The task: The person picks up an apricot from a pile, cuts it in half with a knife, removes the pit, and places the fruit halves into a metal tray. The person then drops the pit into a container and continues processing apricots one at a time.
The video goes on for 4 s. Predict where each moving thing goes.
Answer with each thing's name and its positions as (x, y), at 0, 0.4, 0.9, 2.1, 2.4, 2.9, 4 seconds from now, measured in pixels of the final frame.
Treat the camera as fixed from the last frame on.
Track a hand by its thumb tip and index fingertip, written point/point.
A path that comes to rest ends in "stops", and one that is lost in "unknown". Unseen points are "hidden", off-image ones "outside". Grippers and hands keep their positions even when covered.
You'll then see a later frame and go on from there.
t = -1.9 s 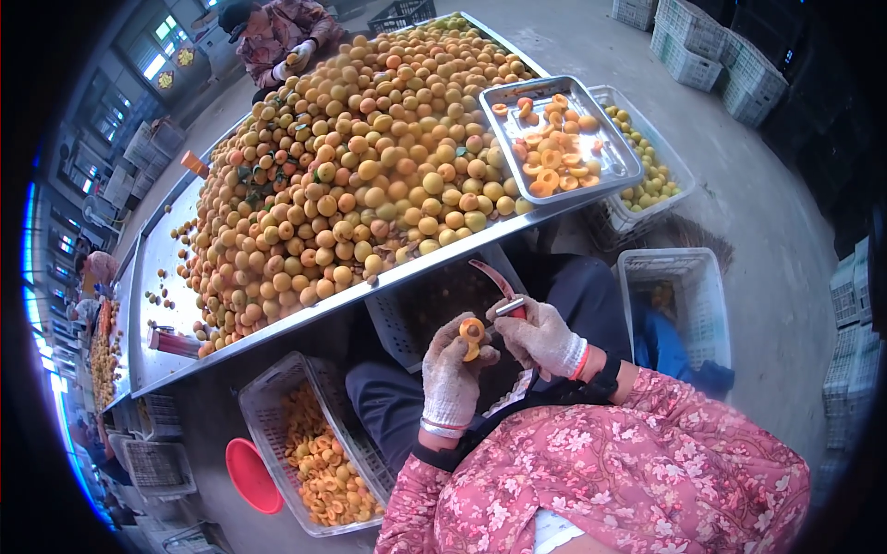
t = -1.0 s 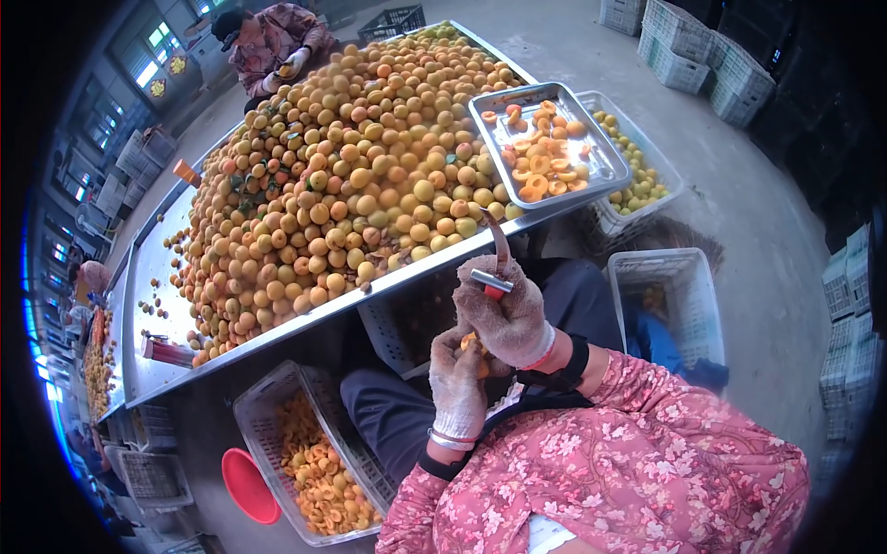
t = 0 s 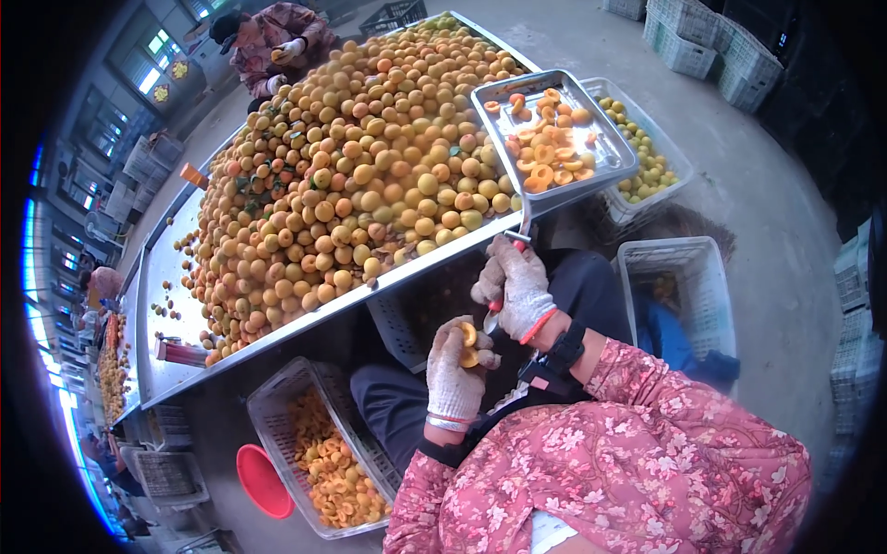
curved knife with red handle: (521, 240) (466, 300) (459, 319) (564, 206) (555, 248) (521, 256) (478, 332)
orange apricot, halved: (468, 343) (459, 330) (460, 327) hidden hidden hidden hidden
orange apricot: hidden hidden hidden hidden hidden (435, 243) (458, 342)
left hand: (454, 328)/(467, 322) (436, 318)/(443, 308) (442, 315)/(452, 305) (469, 220)/(454, 204) (476, 217)/(457, 198) (435, 241)/(435, 231) (469, 350)/(458, 320)
right hand: (493, 242)/(497, 253) (453, 322)/(458, 311) (465, 343)/(451, 306) (552, 207)/(542, 217) (548, 253)/(540, 260) (520, 266)/(513, 276) (483, 356)/(499, 343)

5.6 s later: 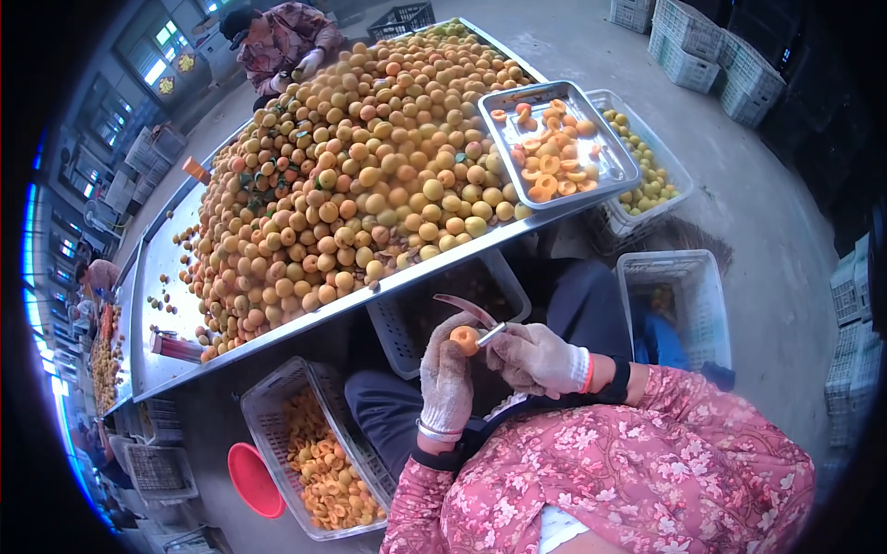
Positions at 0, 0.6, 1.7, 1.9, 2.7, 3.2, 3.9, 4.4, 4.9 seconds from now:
curved knife with red handle: (492, 328) (490, 348) (484, 339) (487, 337) (493, 329) (493, 336) (506, 338) (502, 298) (518, 295)
orange apricot: (464, 341) (457, 334) (458, 319) (461, 317) (468, 311) (464, 322) (461, 327) (476, 329) (489, 323)
left hand: (450, 345)/(467, 318) (442, 338)/(463, 311) (426, 319)/(457, 294) (432, 314)/(463, 292) (439, 309)/(479, 294) (444, 312)/(465, 297) (454, 325)/(466, 305) (466, 332)/(480, 302) (501, 343)/(492, 301)
right hand: (493, 338)/(495, 371) (487, 369)/(499, 361) (477, 356)/(486, 343) (478, 356)/(489, 344) (487, 349)/(485, 331) (491, 346)/(487, 366) (494, 352)/(500, 345) (485, 322)/(485, 312) (503, 305)/(493, 307)

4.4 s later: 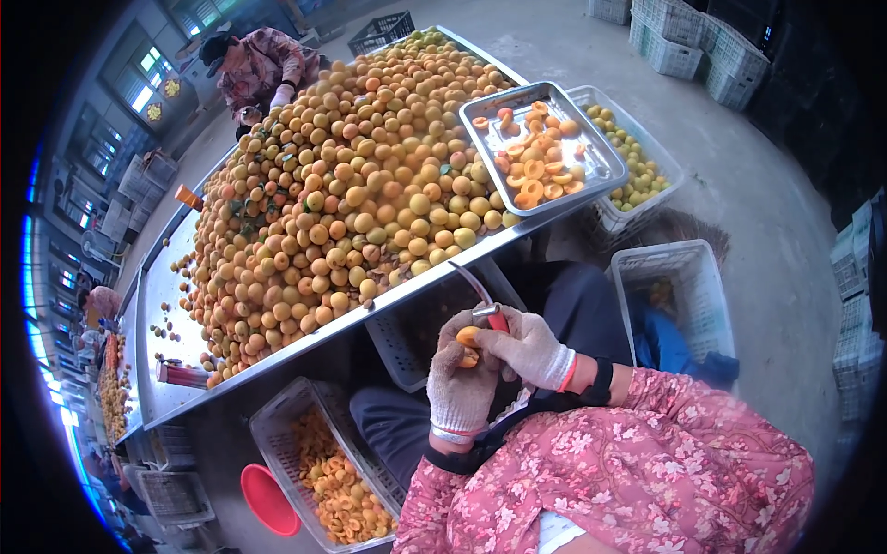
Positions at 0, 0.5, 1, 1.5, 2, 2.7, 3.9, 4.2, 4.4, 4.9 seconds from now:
curved knife with red handle: (492, 312) (508, 307) (491, 327) (489, 326) (502, 318) (513, 316) (525, 282) (523, 269) (527, 258) (543, 255)
orange apricot: (468, 345) (481, 338) (466, 353) (471, 343) (480, 354) (492, 356) (488, 358) (489, 363) stops
left hand: (458, 349)/(469, 318) (493, 358)/(482, 315) (435, 351)/(455, 316) (451, 346)/(467, 320) (491, 357)/(477, 329) (492, 354)/(480, 324) (501, 350)/(487, 337) (501, 356)/(487, 341) (506, 361)/(491, 343) (480, 345)/(488, 342)
right hand: (477, 337)/(477, 327) (494, 319)/(484, 321) (474, 352)/(482, 327) (474, 355)/(472, 346) (490, 345)/(484, 343) (496, 332)/(499, 330) (486, 297)/(489, 293) (482, 289)/(488, 285) (498, 267)/(499, 278) (509, 261)/(511, 264)

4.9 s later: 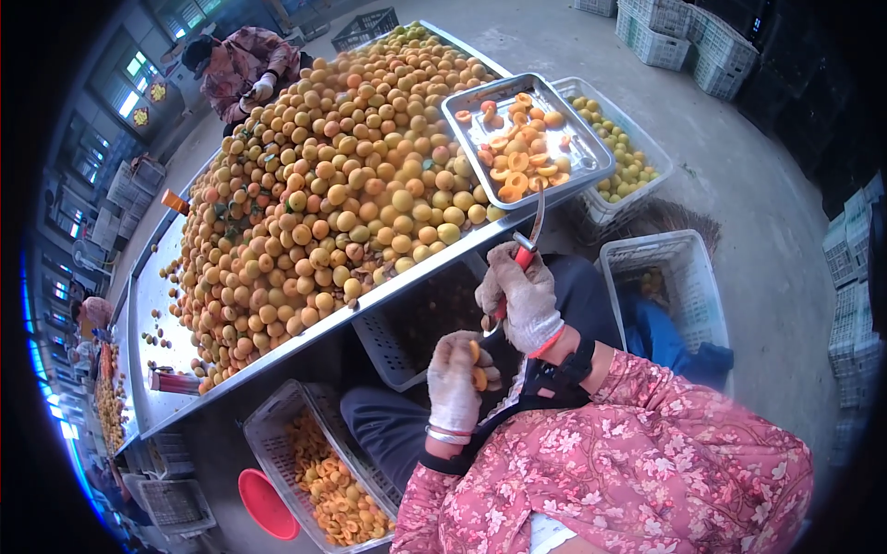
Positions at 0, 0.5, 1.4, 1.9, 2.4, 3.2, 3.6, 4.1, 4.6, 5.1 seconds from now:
curved knife with red handle: (527, 248) (510, 268) (473, 297) (540, 156) (543, 290) (531, 299) (509, 283) (476, 328) (475, 353) (468, 352)
orange apricot: (477, 366) (455, 355) (463, 324) (525, 158) hidden hidden hidden hidden hidden hidden
yellow-orange apricot: hidden hidden hidden hidden hidden (422, 240) (436, 287) (455, 338) (456, 365) (452, 366)
left hand: (466, 342)/(474, 339) (437, 337)/(444, 326) (449, 319)/(462, 299) (437, 303)/(443, 291) (430, 254)/(420, 243) (430, 241)/(417, 230) (418, 281)/(440, 271) (440, 338)/(454, 316) (453, 365)/(456, 351) (452, 367)/(453, 354)
right hand: (492, 256)/(495, 259) (480, 278)/(480, 276) (458, 313)/(460, 304) (526, 170)/(535, 151) (529, 304)/(532, 309) (521, 307)/(521, 318) (509, 289)/(501, 300) (473, 345)/(473, 346) (469, 371)/(482, 369) (460, 367)/(468, 368)

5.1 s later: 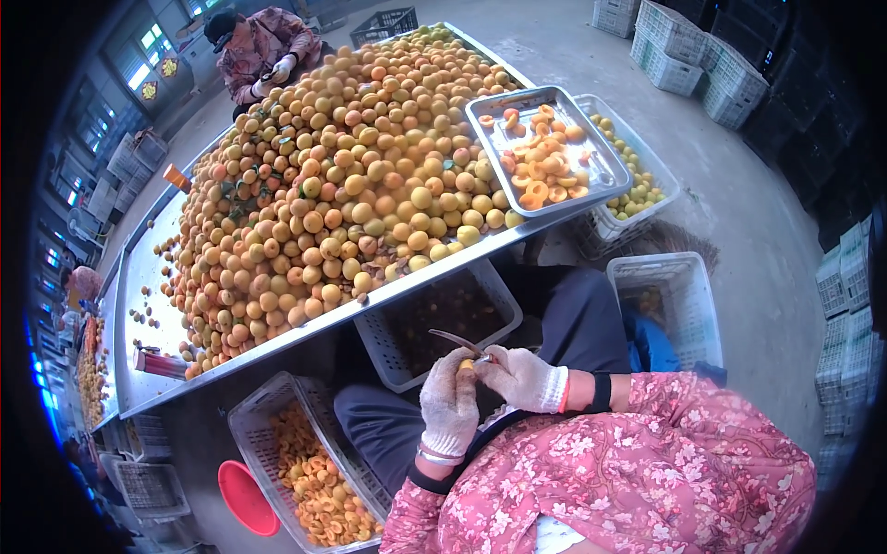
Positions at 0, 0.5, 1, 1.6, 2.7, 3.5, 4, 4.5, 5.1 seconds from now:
yellow-orange apricot: (467, 367) (459, 358) (450, 357) (458, 346) (442, 344) (444, 351) (446, 357) (447, 353) (463, 350)
left hand: (467, 369)/(468, 355) (450, 358)/(457, 341) (444, 361)/(444, 333) (439, 354)/(450, 325) (414, 343)/(443, 323) (413, 343)/(445, 326) (431, 348)/(449, 339) (444, 349)/(452, 333) (470, 347)/(473, 326)
right hand: (475, 369)/(480, 370) (488, 355)/(492, 391) (486, 386)/(497, 385) (472, 383)/(481, 377) (461, 375)/(468, 355) (467, 379)/(470, 361) (464, 376)/(473, 389) (470, 376)/(488, 396) (486, 380)/(500, 369)

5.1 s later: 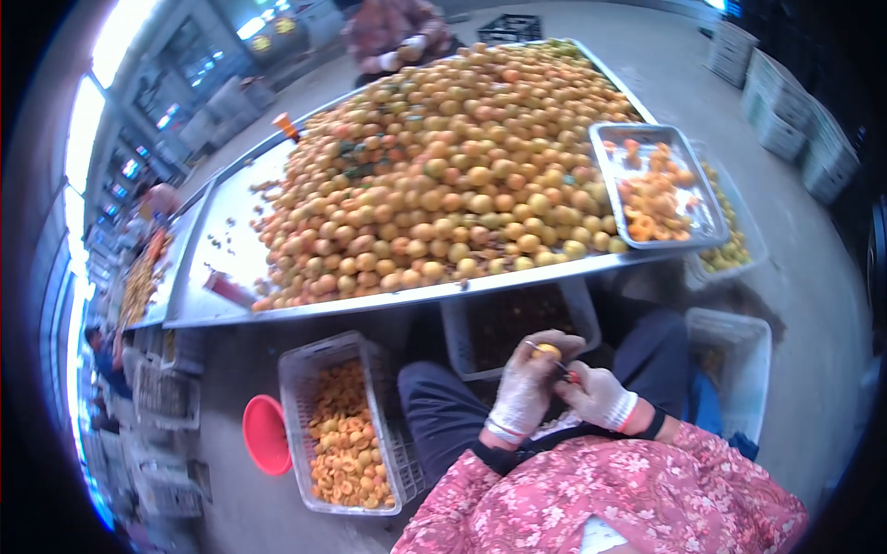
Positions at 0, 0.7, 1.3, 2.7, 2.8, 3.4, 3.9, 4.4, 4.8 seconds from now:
curved knife with red handle: (567, 371) (563, 361) (561, 366) (573, 359) (575, 359) (626, 315) (599, 327) (571, 325) (605, 301)
yellow-orange apricot: (547, 353) (554, 355) (556, 366) (545, 387) (544, 387) (546, 380) (548, 386) (546, 385) (563, 386)
left hand: (555, 352)/(562, 334) (563, 360)/(559, 335) (562, 368)/(564, 346) (531, 373)/(548, 372) (532, 373)/(548, 372) (544, 371)/(549, 354) (550, 377)/(553, 360) (555, 383)/(557, 370) (563, 387)/(567, 367)
right hand: (556, 388)/(570, 382) (559, 380)/(567, 364) (555, 390)/(555, 363) (553, 380)/(556, 371) (554, 377)/(556, 370) (594, 318)/(597, 289) (563, 330)/(572, 296) (544, 332)/(547, 310) (588, 288)/(584, 294)

